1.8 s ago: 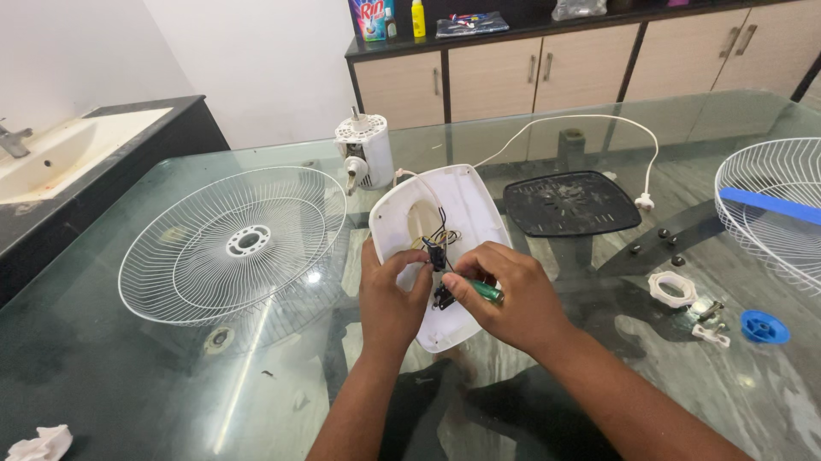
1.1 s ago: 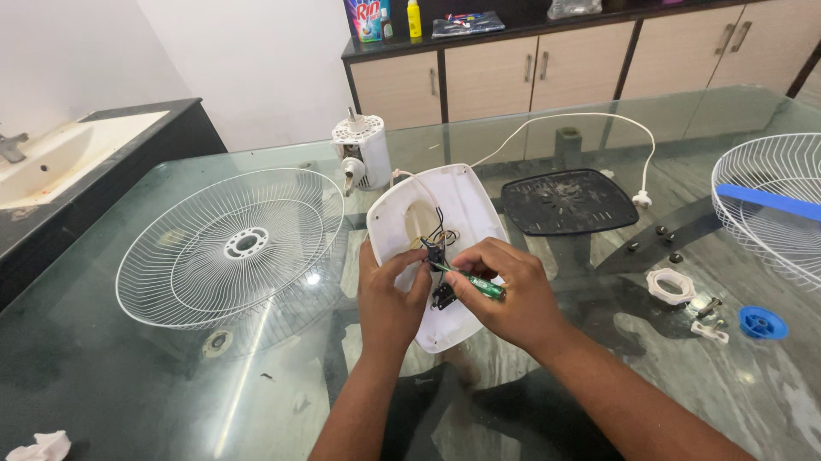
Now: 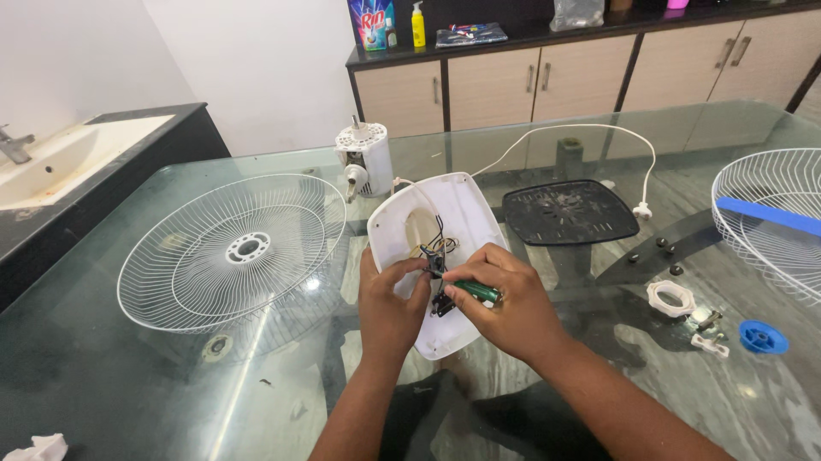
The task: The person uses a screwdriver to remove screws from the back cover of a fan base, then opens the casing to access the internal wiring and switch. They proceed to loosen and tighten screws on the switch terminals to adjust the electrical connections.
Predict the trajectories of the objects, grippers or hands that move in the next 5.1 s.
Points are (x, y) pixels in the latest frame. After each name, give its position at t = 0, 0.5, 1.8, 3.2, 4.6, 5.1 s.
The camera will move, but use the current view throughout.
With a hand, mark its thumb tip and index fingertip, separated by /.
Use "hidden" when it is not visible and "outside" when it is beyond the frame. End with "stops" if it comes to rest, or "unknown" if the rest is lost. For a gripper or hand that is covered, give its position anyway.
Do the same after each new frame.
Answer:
right hand: (451, 295)/(449, 279) (450, 296)/(449, 273) (449, 285)/(456, 266) (449, 287)/(458, 276) (443, 288)/(461, 277) (454, 282)/(468, 262)

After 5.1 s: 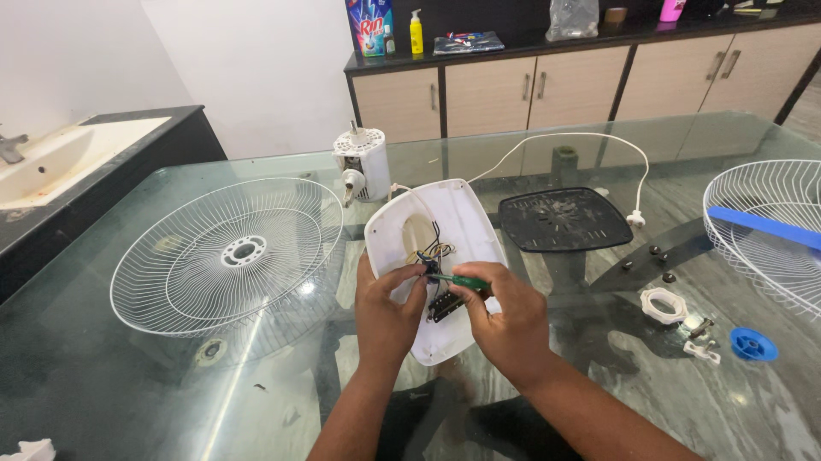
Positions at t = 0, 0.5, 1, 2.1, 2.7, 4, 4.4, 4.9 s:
green-handled screwdriver: (459, 280) (458, 292) (447, 297) (450, 284) (453, 281) (469, 277) (459, 289) (442, 283)
right hand: (451, 288)/(465, 269) (442, 299)/(466, 253) (444, 303)/(447, 285) (450, 294)/(459, 274) (453, 291)/(462, 270) (472, 282)/(485, 265) (441, 286)/(439, 268) (431, 283)/(429, 268)

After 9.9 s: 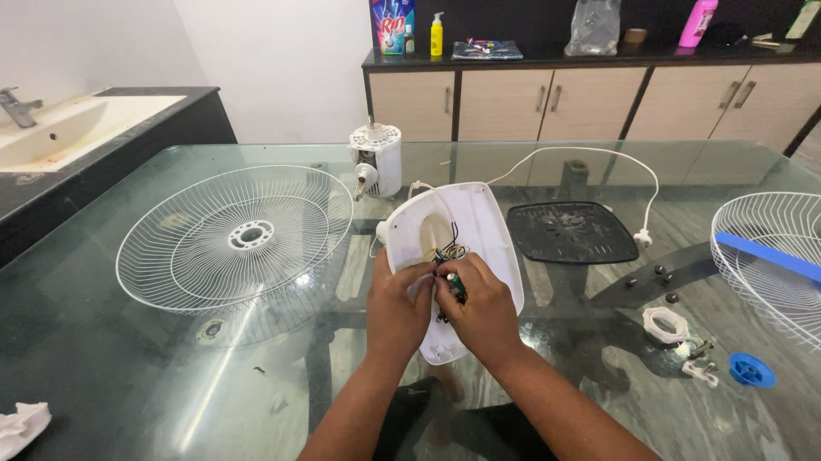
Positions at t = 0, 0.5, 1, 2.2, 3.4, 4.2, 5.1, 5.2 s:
green-handled screwdriver: (455, 283) (456, 286) (456, 281) (504, 256) (699, 245) (666, 266) stops
left hand: (430, 281)/(432, 264) (428, 282)/(431, 265) (433, 281)/(434, 264) (469, 290)/(458, 246) (457, 271)/(451, 249) (424, 264)/(390, 224) (416, 255)/(379, 234) (417, 254)/(380, 233)
right hand: (439, 281)/(444, 270) (435, 282)/(443, 272) (440, 280)/(448, 270) (483, 262)/(481, 263) (676, 257)/(679, 252) (650, 286)/(668, 288) (660, 277)/(663, 276) (658, 280)/(661, 279)

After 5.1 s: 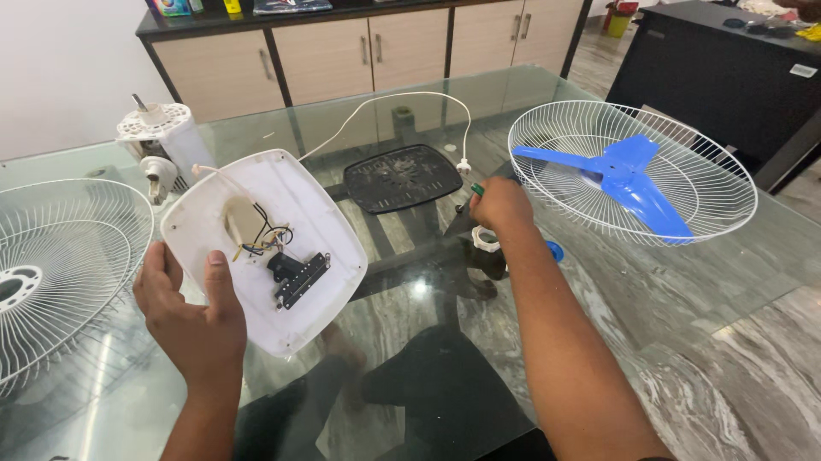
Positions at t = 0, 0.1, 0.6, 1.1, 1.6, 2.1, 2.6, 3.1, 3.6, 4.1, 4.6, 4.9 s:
white fan base: (264, 251) (265, 250) (269, 250) (272, 253) (262, 254) (268, 253) (295, 261) (270, 256) (257, 263) (261, 253) (271, 251) (280, 246)
green-handled screwdriver: (476, 191) (476, 191) (478, 169) (391, 196) (322, 217) (310, 225) (306, 221) (328, 200) (369, 236) (327, 288) (302, 319) (315, 304)
left hand: (216, 257)/(159, 246) (218, 255)/(162, 245) (220, 254)/(185, 236) (234, 255)/(221, 249) (231, 254)/(219, 251) (223, 256)/(226, 257) (247, 265)/(256, 268) (198, 258)/(215, 269) (181, 283)/(113, 260) (147, 278)/(198, 261) (208, 265)/(245, 292) (254, 281)/(270, 285)
right hand: (478, 203)/(481, 201) (477, 206)/(480, 203) (460, 170)/(474, 178) (365, 189)/(365, 207) (302, 262)/(296, 240) (283, 286)/(287, 250) (288, 263)/(290, 252) (309, 243)/(308, 233) (334, 235)/(327, 239) (321, 299)/(313, 284) (295, 332)/(292, 313) (295, 310)/(301, 302)

